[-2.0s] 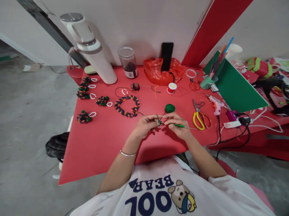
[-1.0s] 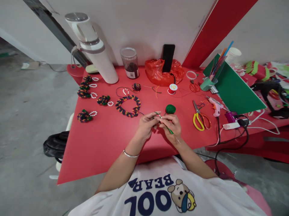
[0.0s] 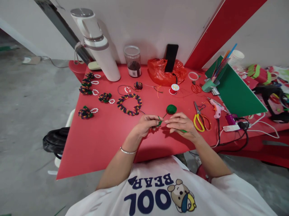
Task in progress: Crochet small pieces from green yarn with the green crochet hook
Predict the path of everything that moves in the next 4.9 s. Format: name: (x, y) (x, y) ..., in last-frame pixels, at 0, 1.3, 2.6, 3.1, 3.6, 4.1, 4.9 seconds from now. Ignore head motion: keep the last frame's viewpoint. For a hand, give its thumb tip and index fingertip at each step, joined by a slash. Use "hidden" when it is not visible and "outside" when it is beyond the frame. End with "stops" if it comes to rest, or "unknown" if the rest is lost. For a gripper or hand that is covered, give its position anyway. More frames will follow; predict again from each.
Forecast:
green crochet hook: (180, 130) (178, 122) (179, 118) (169, 129) (173, 131) (180, 125) (176, 125)
small green crocheted piece: (160, 122) (163, 119) (161, 120) (159, 117) (160, 119) (162, 123) (160, 119)
left hand: (161, 124)/(163, 120) (163, 121)/(163, 117) (160, 121)/(162, 117) (160, 118)/(160, 114) (161, 123)/(162, 118) (162, 125)/(163, 123) (165, 122)/(162, 120)
right hand: (168, 132)/(165, 127) (170, 121)/(165, 119) (168, 120)/(166, 122) (162, 125)/(159, 121) (163, 128)/(161, 125) (170, 126)/(167, 127) (169, 124)/(164, 123)

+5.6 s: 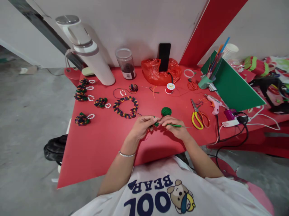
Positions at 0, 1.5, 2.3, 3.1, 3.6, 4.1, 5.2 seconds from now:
green crochet hook: (175, 125) (171, 128) (155, 109) outside (156, 94) (155, 98) (168, 111)
small green crocheted piece: (156, 124) (159, 120) (145, 103) outside (145, 89) (143, 90) (157, 97)
green yarn ball: (166, 112) (166, 112) (161, 119) (156, 85) (153, 86) stops
left hand: (157, 118)/(159, 121) (161, 120)/(160, 113) (149, 105)/(146, 100) unknown
right hand: (167, 127)/(162, 127) (161, 127)/(158, 123) (158, 126)/(156, 115) (158, 90)/(159, 81) unknown

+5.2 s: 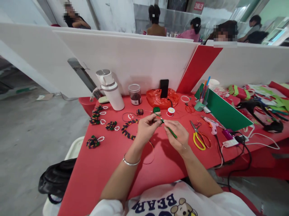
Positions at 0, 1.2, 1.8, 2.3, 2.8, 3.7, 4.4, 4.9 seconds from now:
green crochet hook: (172, 132) (179, 133) (180, 133) (179, 133) (181, 134) (182, 136) (183, 135) (177, 134)
small green crocheted piece: (162, 121) (163, 127) (164, 127) (164, 127) (164, 129) (161, 130) (161, 131) (164, 128)
left hand: (163, 121)/(161, 113) (163, 127)/(164, 121) (164, 128)/(165, 121) (164, 128)/(165, 121) (164, 130)/(165, 124) (161, 131)/(164, 125) (158, 133)/(164, 127) (164, 130)/(167, 124)
right hand: (166, 129)/(163, 123) (170, 131)/(167, 128) (172, 131)/(168, 128) (171, 132)/(167, 129) (172, 134)/(168, 131) (173, 135)/(169, 133) (175, 136)/(171, 133) (170, 133)/(165, 130)

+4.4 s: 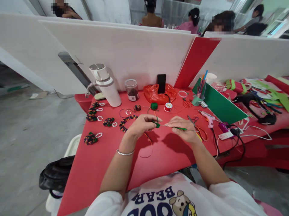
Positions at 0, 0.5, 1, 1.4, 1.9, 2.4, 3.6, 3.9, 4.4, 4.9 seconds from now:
green crochet hook: (180, 128) (174, 127) (168, 128) (174, 127) (179, 127) (173, 127) (177, 118) (176, 118) (169, 129) (168, 131)
small green crocheted piece: (158, 125) (161, 123) (160, 117) (159, 120) (156, 122) (159, 120) (159, 123) (158, 122) (156, 116) (158, 115)
left hand: (155, 127)/(161, 122) (161, 124)/(164, 118) (163, 118)/(161, 111) (159, 123)/(161, 116) (153, 125)/(160, 118) (161, 122)/(163, 117) (157, 124)/(161, 120) (154, 123)/(159, 121) (157, 117)/(157, 112) (159, 117)/(157, 116)
right hand: (172, 130)/(168, 127) (166, 126)/(162, 124) (163, 125)/(159, 119) (167, 126)/(163, 123) (170, 129)/(166, 126) (165, 127)/(160, 123) (172, 119)/(167, 121) (169, 121)/(164, 122) (163, 126)/(157, 123) (163, 126)/(158, 122)

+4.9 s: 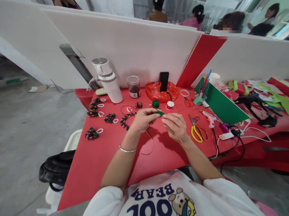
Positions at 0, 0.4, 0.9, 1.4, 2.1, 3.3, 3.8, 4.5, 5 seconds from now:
green crochet hook: (171, 129) (170, 129) (169, 128) (169, 128) (173, 129) (178, 125) (177, 128) (175, 127) (181, 130)
small green crocheted piece: (160, 113) (160, 116) (159, 113) (161, 115) (159, 119) (162, 122) (163, 121) (163, 117) (162, 121)
left hand: (162, 115)/(160, 114) (161, 114)/(159, 120) (158, 109)/(159, 112) (162, 114)/(161, 112) (160, 120)/(162, 113) (164, 122)/(165, 116) (164, 121)/(163, 114) (165, 117)/(164, 110) (163, 121)/(164, 115)
right hand: (165, 124)/(160, 120) (165, 124)/(160, 120) (164, 123)/(159, 118) (164, 123)/(159, 119) (165, 126)/(161, 125) (172, 124)/(166, 123) (171, 129)/(165, 124) (168, 126)/(165, 120) (172, 129)/(167, 124)

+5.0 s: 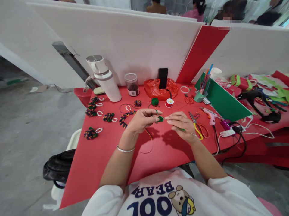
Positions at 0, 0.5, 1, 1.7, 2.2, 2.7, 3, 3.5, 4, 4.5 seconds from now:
green crochet hook: (180, 128) (184, 128) (177, 125) (176, 119) (170, 125) (176, 123) (179, 123) (181, 120) (171, 126) (177, 117)
small green crocheted piece: (161, 119) (159, 123) (162, 119) (161, 115) (161, 111) (159, 117) (157, 119) (159, 123) (160, 114) (162, 116)
left hand: (161, 120)/(162, 114) (158, 124)/(161, 119) (163, 120)/(164, 114) (162, 115)/(162, 111) (163, 113)/(161, 106) (160, 119)/(162, 113) (157, 121)/(161, 116) (158, 125)/(162, 122) (161, 115)/(162, 110) (161, 119)/(163, 114)
right hand: (171, 128)/(166, 123) (175, 130)/(168, 126) (170, 124)/(164, 120) (173, 117)/(168, 115) (165, 121)/(162, 115) (168, 123)/(164, 118) (170, 126)/(165, 121) (177, 123)/(170, 123) (165, 124)/(160, 118) (175, 117)/(169, 115)

